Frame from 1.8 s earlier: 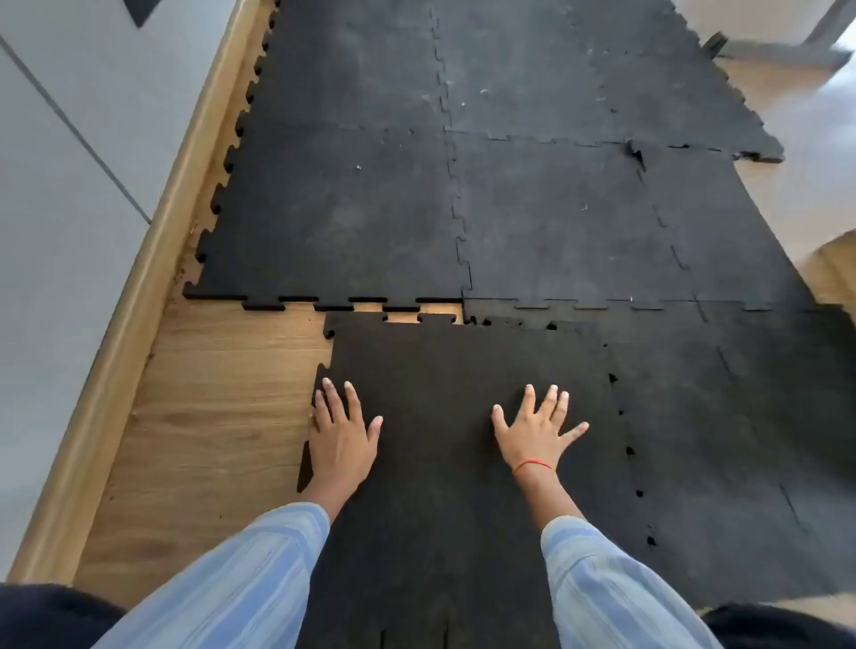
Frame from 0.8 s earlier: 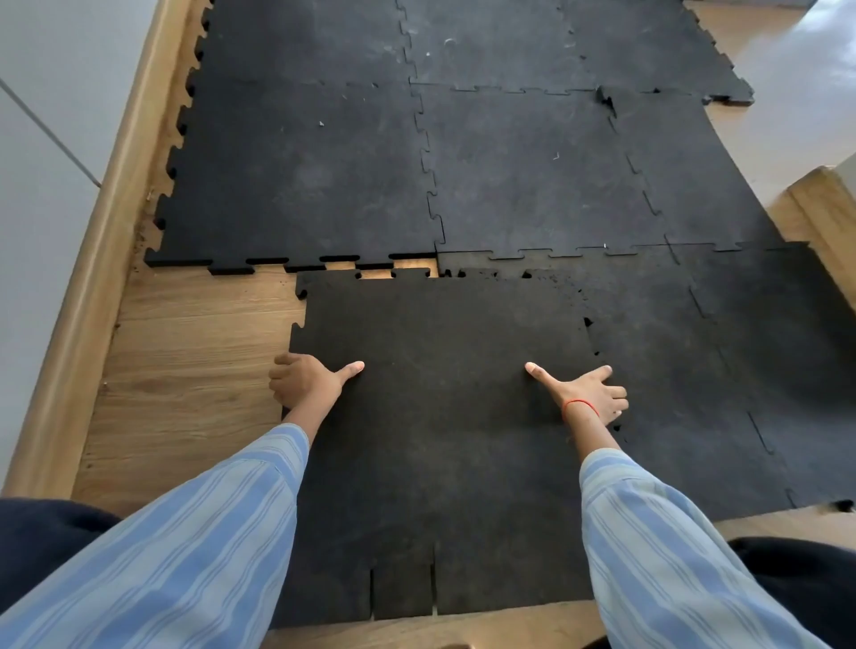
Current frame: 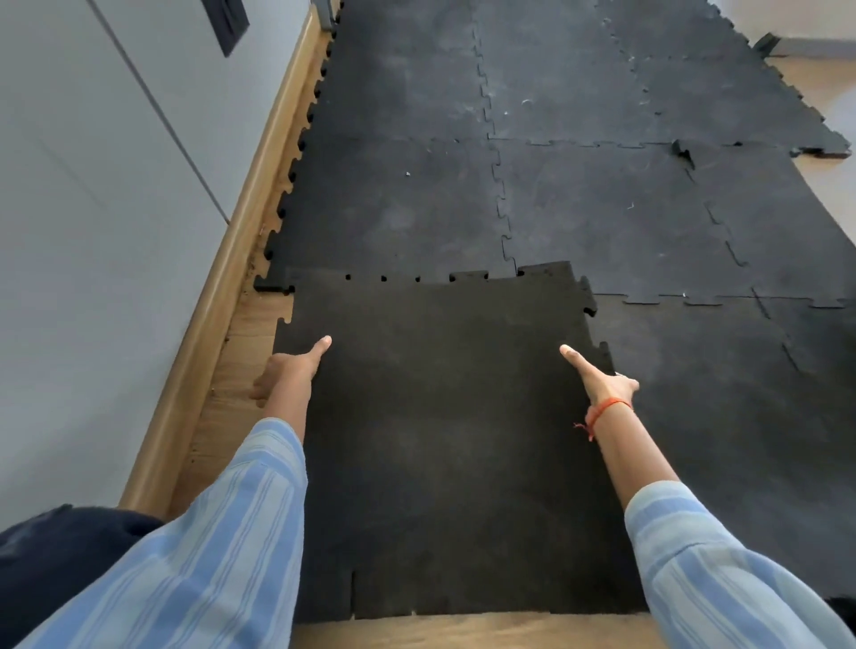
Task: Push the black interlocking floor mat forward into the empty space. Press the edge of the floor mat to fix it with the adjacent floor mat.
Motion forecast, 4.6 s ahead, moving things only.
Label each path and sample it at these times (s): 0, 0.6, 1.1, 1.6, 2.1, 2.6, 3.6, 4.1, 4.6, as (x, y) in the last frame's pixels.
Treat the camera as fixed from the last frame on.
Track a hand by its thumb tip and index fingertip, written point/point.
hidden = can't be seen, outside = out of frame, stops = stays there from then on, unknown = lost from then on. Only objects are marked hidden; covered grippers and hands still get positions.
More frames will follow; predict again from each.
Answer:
black interlocking floor mat: (448, 428) (388, 428) (395, 418) (394, 420) (397, 423) (394, 421) (392, 419) (384, 419) (379, 414)
left hand: (328, 339)/(285, 371) (329, 333)/(281, 336) (390, 334)/(354, 276) (388, 337)/(357, 270) (385, 349)/(358, 280) (386, 349)/(343, 296) (313, 293)/(248, 306) (308, 291)/(250, 293) (404, 316)/(372, 279)
right hand: (564, 342)/(615, 376) (496, 361)/(541, 377) (450, 355)/(492, 308) (463, 351)/(483, 287) (461, 344)/(481, 280) (426, 341)/(456, 288) (486, 337)/(539, 330) (481, 345)/(533, 334) (454, 327)/(441, 285)

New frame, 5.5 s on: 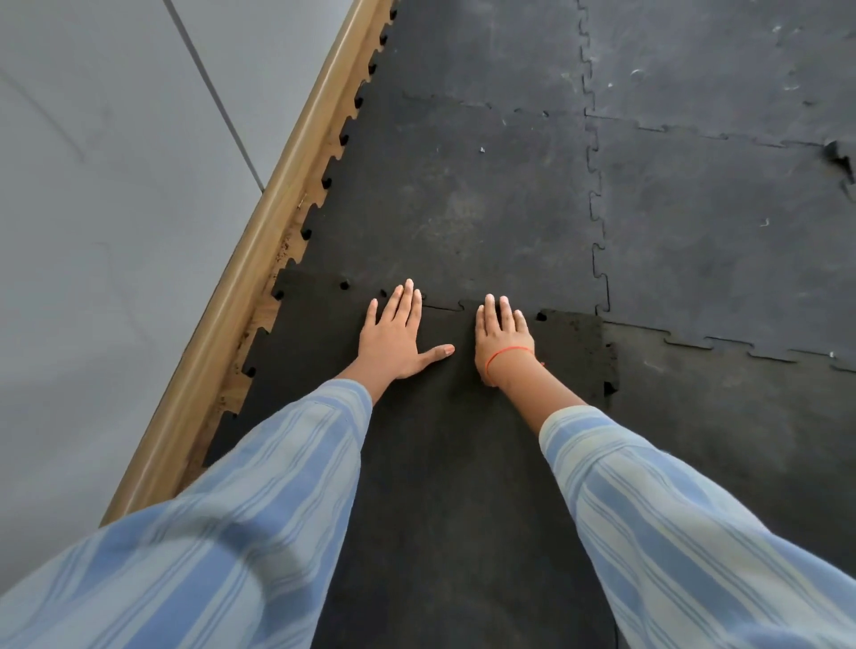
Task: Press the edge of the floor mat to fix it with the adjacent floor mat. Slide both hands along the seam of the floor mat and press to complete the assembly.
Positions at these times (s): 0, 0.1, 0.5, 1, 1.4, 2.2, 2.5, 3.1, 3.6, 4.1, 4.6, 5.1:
black interlocking floor mat: (420, 452) (421, 454) (420, 454) (416, 448) (414, 451) (406, 448) (406, 443) (397, 449) (392, 445) (390, 442) (395, 447) (397, 457)
left hand: (452, 345)/(415, 288) (447, 347)/(409, 288) (415, 337)/(343, 280) (453, 343)/(443, 296) (475, 346)/(470, 305) (538, 361)/(532, 319) (543, 351)/(538, 313) (558, 377)/(566, 341) (561, 377)/(569, 341) (575, 374)/(582, 339) (599, 412)/(588, 347) (600, 427)/(584, 364)
right hand: (493, 355)/(487, 301) (496, 355)/(487, 303) (491, 358)/(486, 304) (492, 363)/(490, 301) (493, 360)/(497, 309) (536, 378)/(580, 326) (538, 375)/(579, 319) (590, 370)/(603, 339) (609, 379)/(616, 355) (634, 394)/(614, 356) (606, 427)/(620, 388) (612, 448)/(627, 408)

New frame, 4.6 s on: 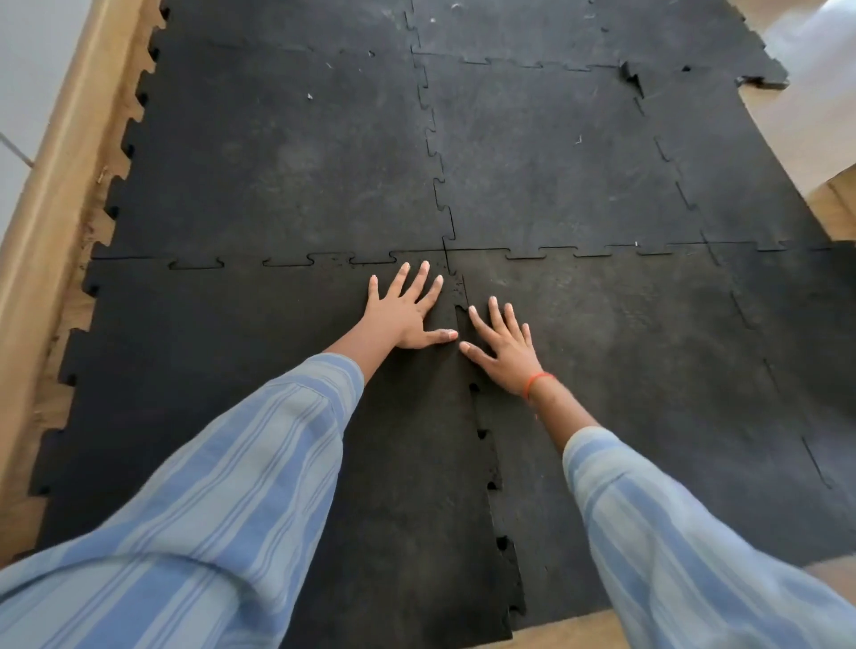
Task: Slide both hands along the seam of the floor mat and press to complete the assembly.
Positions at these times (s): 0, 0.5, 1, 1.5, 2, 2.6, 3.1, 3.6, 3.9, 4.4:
black interlocking floor mat: (270, 416) (273, 425) (273, 434) (276, 435) (269, 434) (272, 431) stops
left hand: (453, 331)/(438, 276) (456, 345)/(435, 291) (465, 420)/(428, 325) (465, 462)/(423, 353) (471, 506)/(423, 386) (479, 554)/(439, 427) (443, 456)/(447, 405) (429, 379)/(430, 336) (416, 360)/(412, 315) (355, 314)/(330, 274)
right hand: (462, 344)/(472, 306) (471, 361)/(480, 323) (475, 431)/(495, 370) (484, 460)/(500, 393) (491, 540)/(508, 424) (488, 603)/(500, 454) (453, 505)/(483, 459) (447, 415)/(465, 377) (435, 376)/(450, 342) (403, 318)/(421, 284)

